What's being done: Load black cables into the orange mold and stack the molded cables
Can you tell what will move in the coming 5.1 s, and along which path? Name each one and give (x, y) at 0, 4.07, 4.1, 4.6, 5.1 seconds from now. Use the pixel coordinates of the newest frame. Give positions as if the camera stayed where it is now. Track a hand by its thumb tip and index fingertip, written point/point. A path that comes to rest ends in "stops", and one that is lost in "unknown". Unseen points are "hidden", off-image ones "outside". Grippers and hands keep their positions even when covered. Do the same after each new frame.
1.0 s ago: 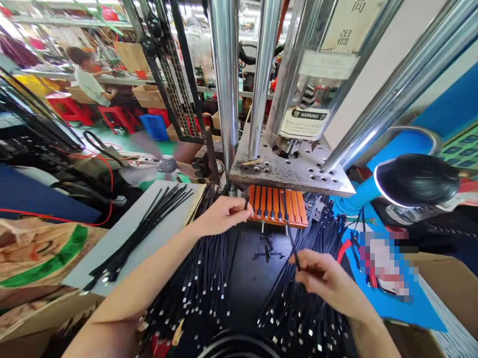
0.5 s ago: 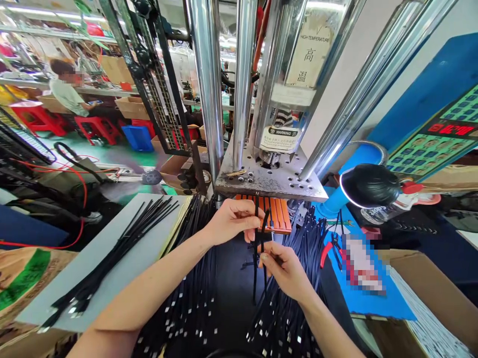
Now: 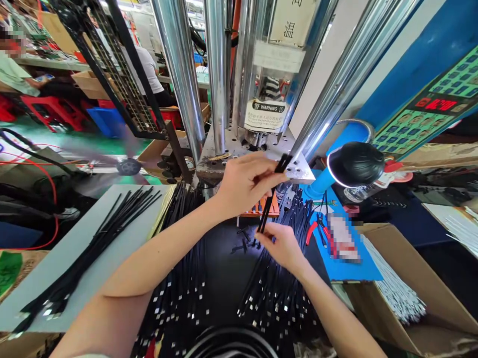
flat black cable: hidden hidden hidden (298, 235) (309, 233)
left hand: (290, 177)/(280, 184) (173, 216)/(170, 214) (172, 215)/(169, 211) (189, 194)/(183, 193) (177, 192)/(177, 189)
right hand: (257, 232)/(263, 240) (297, 235)/(300, 236) (295, 234)/(299, 234) (297, 232)/(299, 234) (309, 223)/(310, 218)

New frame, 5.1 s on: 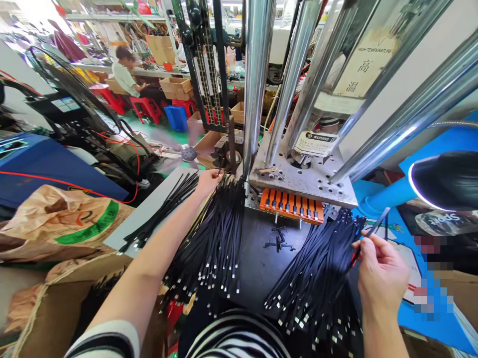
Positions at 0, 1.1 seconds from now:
flat black cable: (202, 214) (255, 223)
flat black cable: (360, 249) (259, 222)
left hand: (224, 178)/(224, 175) (257, 189)/(251, 193)
right hand: (362, 237)/(363, 232) (264, 271)/(278, 285)

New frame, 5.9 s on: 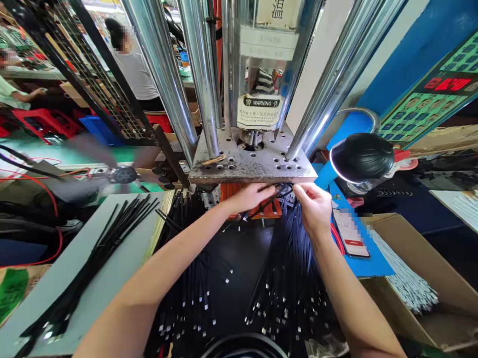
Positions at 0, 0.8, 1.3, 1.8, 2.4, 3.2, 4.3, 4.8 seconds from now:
bunch of molded black cables: hidden (73, 263) (83, 262) (84, 278) (97, 261) stops
molded black cable pair: hidden (257, 204) (267, 203) (101, 295) hidden hidden hidden hidden
flat black cable: (193, 249) (193, 249) (193, 249) (191, 249) (190, 250) (178, 270) (228, 212) (224, 207)
flat black cable: (198, 243) (198, 243) (198, 243) (196, 243) (194, 244) (183, 267) (232, 211) (229, 206)
right hand: (293, 183)/(290, 185) (269, 228)/(271, 233) (268, 194)/(273, 203) (113, 245)/(114, 248) (208, 256)/(209, 251) (194, 275)/(203, 278) (232, 190)/(230, 192) (235, 193)/(237, 194)

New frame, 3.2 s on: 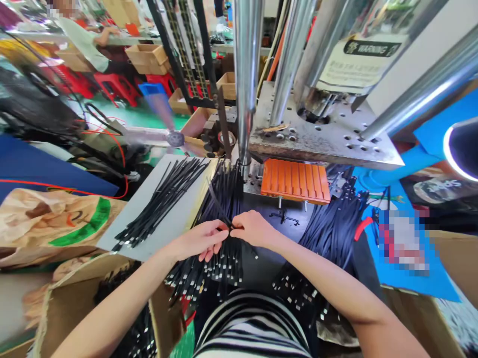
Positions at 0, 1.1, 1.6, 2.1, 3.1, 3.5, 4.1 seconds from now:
flat black cable: (224, 224) (276, 184) (271, 179) stops
flat black cable: (229, 223) (280, 184) (277, 179) (279, 175) stops
flat black cable: hidden hidden hidden hidden (306, 204) (290, 220) (288, 206)
flat black cable: hidden hidden hidden hidden hidden (230, 195) (278, 205)
left hand: (232, 231)/(230, 234) (269, 203)/(277, 188) unknown
right hand: (233, 233)/(241, 237) (278, 164)/(275, 166) (280, 168)/(281, 169) (326, 184)/(329, 188) (303, 208)/(299, 208) (281, 210)/(277, 213) (278, 211)/(271, 214)

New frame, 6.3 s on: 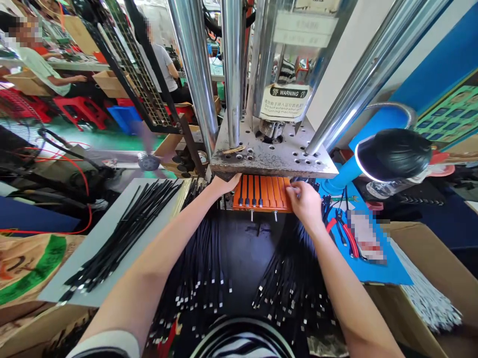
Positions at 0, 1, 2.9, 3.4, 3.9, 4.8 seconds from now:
flat black cable: hidden (258, 232) (267, 192) stops
flat black cable: hidden (270, 231) (274, 192) stops
flat black cable: hidden hidden hidden hidden (213, 226) (306, 184)
flat black cable: hidden hidden hidden hidden (281, 233) (310, 187)
left hand: (242, 171)/(242, 166) (277, 197)/(270, 208) unknown
right hand: (288, 188)/(289, 187) (273, 199)/(274, 215) (276, 181)/(278, 184) (296, 204)/(297, 210) (286, 220)/(288, 224) (282, 208)/(289, 217)

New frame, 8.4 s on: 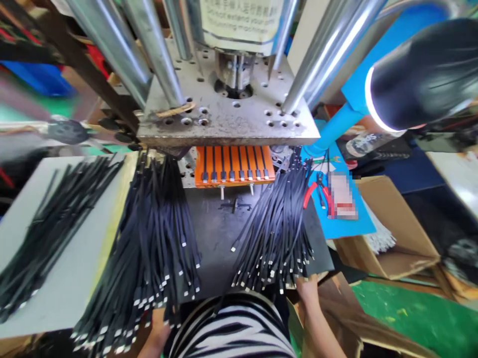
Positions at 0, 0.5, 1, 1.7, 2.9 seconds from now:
pile of black cables: (149, 244) (149, 244) (149, 244) (150, 257) (108, 314)

